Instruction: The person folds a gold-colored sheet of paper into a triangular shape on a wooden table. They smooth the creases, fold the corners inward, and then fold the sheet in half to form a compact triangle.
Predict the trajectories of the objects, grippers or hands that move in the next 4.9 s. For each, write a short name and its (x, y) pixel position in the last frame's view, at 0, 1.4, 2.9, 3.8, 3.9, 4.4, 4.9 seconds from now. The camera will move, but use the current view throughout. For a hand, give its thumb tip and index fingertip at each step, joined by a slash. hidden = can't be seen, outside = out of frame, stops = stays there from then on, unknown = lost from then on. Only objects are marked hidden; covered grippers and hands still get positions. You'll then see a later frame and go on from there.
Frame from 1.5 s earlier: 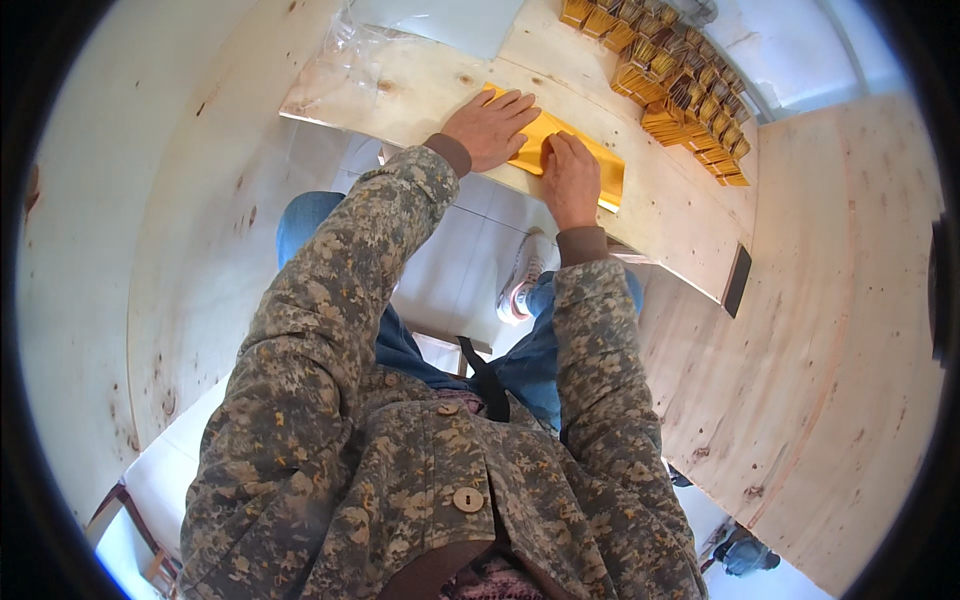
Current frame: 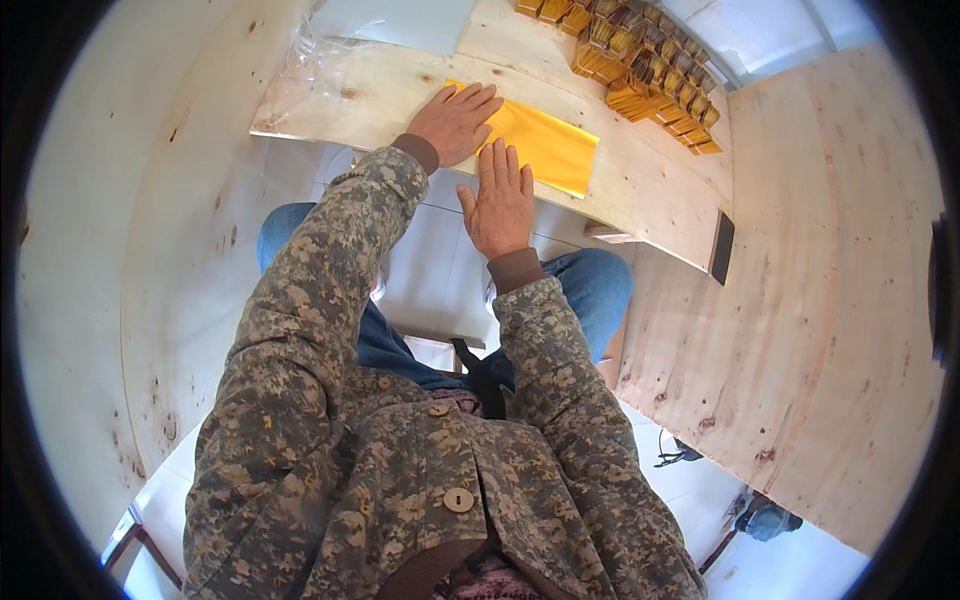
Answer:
left hand: (483, 127)/(494, 99) (453, 165)/(454, 150) (497, 188)/(486, 143) stops
right hand: (462, 187)/(496, 146) (480, 184)/(495, 167) (504, 173)/(509, 141) (491, 160)/(508, 136) (492, 160)/(509, 136) (500, 159)/(512, 135) (502, 161)/(513, 136)

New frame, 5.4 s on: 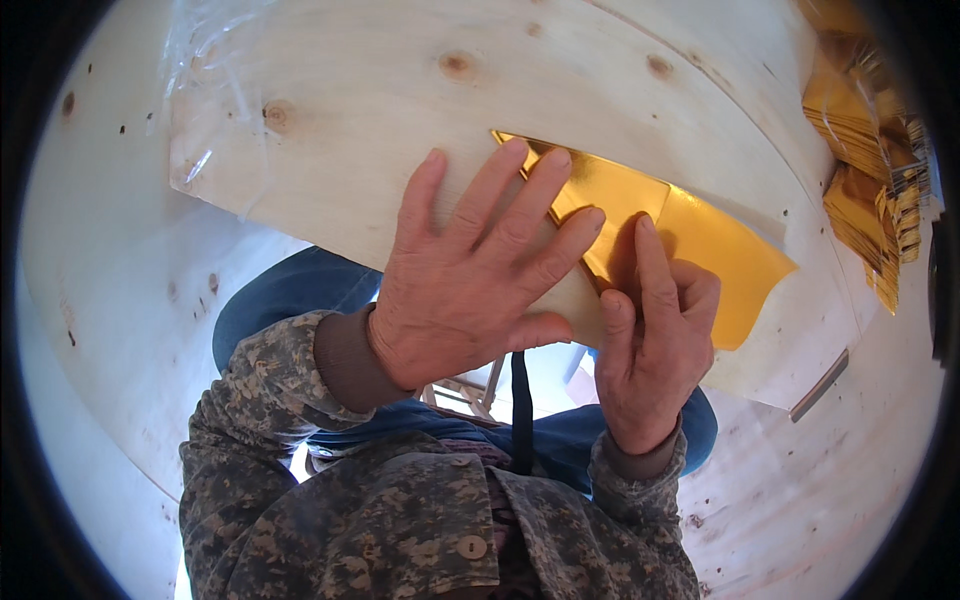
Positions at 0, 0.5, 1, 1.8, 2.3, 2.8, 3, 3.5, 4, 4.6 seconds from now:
gold foil paper sheet: (654, 234) (656, 235) (656, 235) (657, 235) (653, 235) (665, 231) (671, 224) (670, 216) (673, 223) (677, 220)
left hand: (578, 336)/(579, 215) (576, 337)/(582, 216) (579, 337)/(583, 216) (579, 333)/(584, 213) (573, 339)/(579, 205) (542, 301)/(622, 227) (541, 266)/(622, 218) (546, 275)/(638, 247) (545, 283)/(635, 253) (547, 292)/(635, 274)
right hand: (609, 286)/(642, 228) (609, 285)/(643, 224) (602, 284)/(646, 221) (614, 281)/(646, 224) (649, 282)/(648, 219) (655, 254)/(650, 209) (658, 248)/(649, 202) (658, 258)/(654, 186) (671, 244)/(651, 196) (683, 238)/(656, 191)

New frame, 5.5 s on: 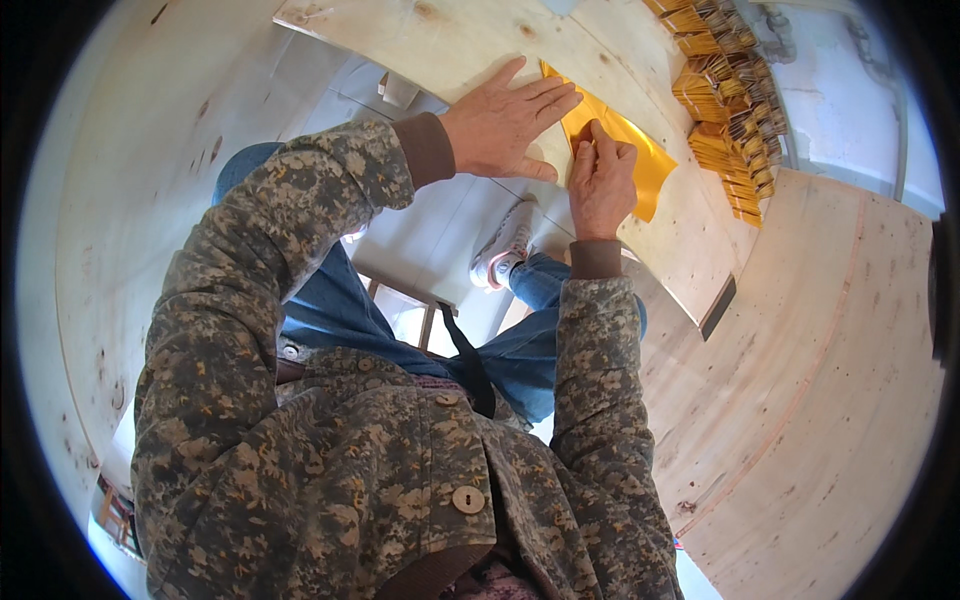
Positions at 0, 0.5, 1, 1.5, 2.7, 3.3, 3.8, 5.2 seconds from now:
gold foil paper sheet: (605, 141) (607, 142) (603, 141) (597, 177) (617, 168) (601, 151) (604, 145) (619, 145)
left hand: (548, 169)/(574, 92) (542, 128)/(554, 50) (538, 194)/(572, 132) (550, 170)/(582, 115) (551, 180)/(582, 172) (541, 128)/(555, 127) (548, 136)/(552, 124) (564, 130)/(582, 107)
right hand: (583, 142)/(594, 124) (580, 142)/(591, 123) (593, 136)/(597, 124) (602, 145)/(616, 146) (658, 194)/(654, 183) (652, 168)/(650, 159) (593, 165)/(607, 150) (612, 134)/(602, 140)

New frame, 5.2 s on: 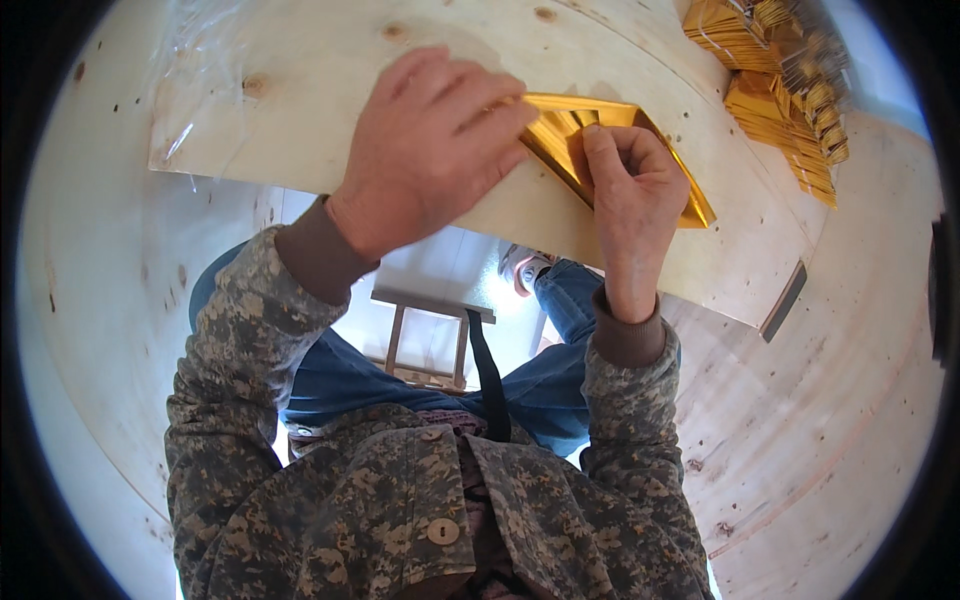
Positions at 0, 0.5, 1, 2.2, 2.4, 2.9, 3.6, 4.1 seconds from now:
left hand: (508, 154)/(523, 113) (542, 257)/(554, 175) (545, 271)/(552, 181) unknown
right hand: (595, 129)/(585, 140) (599, 136)/(598, 146) (597, 134)/(611, 132) (600, 133)/(608, 133) (600, 134)/(611, 134) (605, 129)/(615, 133) (601, 136)/(625, 117) (599, 134)/(625, 123)

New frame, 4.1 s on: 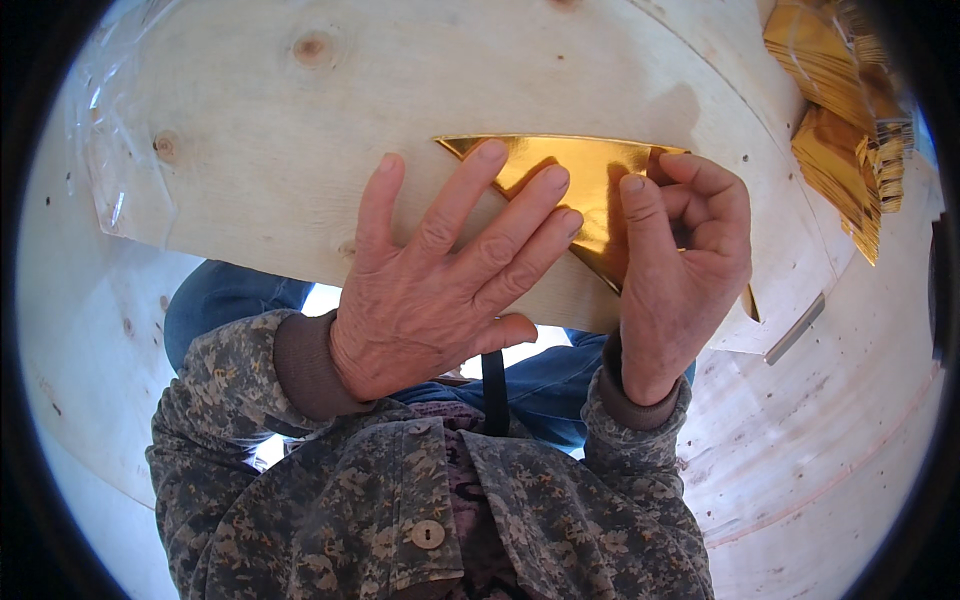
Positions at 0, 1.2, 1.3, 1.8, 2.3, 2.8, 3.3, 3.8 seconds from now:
left hand: (540, 338)/(552, 215) (541, 333)/(549, 217) (549, 335)/(557, 214) (547, 333)/(554, 213) (544, 333)/(554, 216) (545, 327)/(552, 207) (512, 309)/(560, 205) (500, 260)/(587, 201)
right hand: (628, 175)/(665, 162) (634, 172)/(663, 156) (633, 171)/(664, 157) (638, 170)/(665, 158) (634, 170)/(665, 160) (636, 162)/(661, 156) (631, 156)/(654, 151) (616, 213)/(655, 180)

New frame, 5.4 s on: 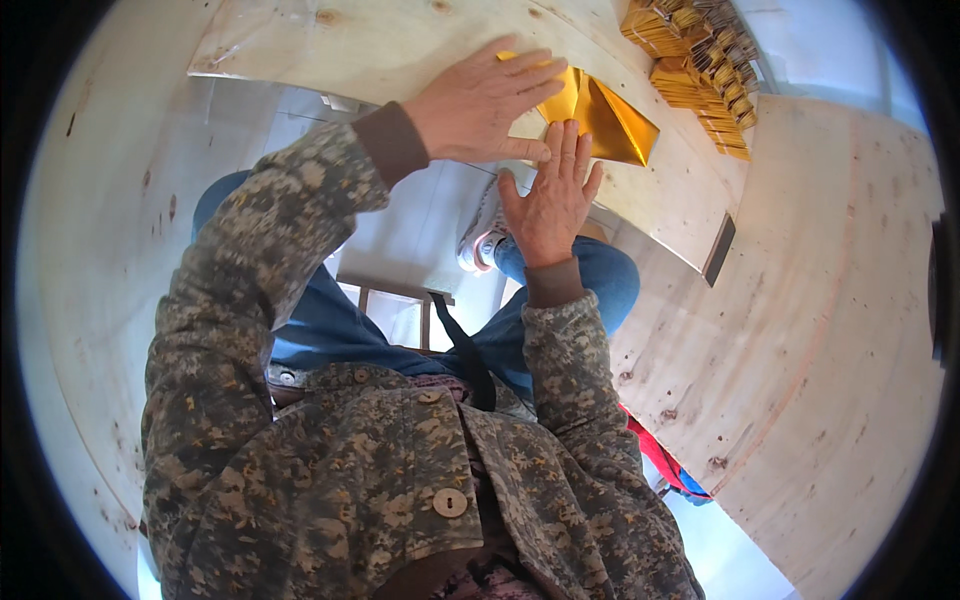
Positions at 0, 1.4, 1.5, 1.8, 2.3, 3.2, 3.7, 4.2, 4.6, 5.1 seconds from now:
gold foil paper sheet: (582, 114) (580, 110) (581, 111) (576, 112) (579, 101) (560, 150) (561, 142) (545, 131) stops
left hand: (530, 143)/(551, 70) (529, 114)/(557, 74) (530, 115)/(557, 74) (528, 116)/(554, 73) (552, 78)/(567, 34) (524, 169)/(532, 134) (532, 148)/(526, 117) (521, 114)/(535, 96) (521, 133)/(539, 104) (524, 123)/(524, 115)
right hand: (506, 177)/(560, 124) (603, 187)/(618, 170) (678, 169)/(667, 165) (641, 127)/(639, 134) (625, 125)/(635, 128) (613, 191)/(614, 182) (613, 164)/(613, 156) (599, 144)/(598, 135) (595, 158)/(596, 148) (591, 154)/(590, 144)

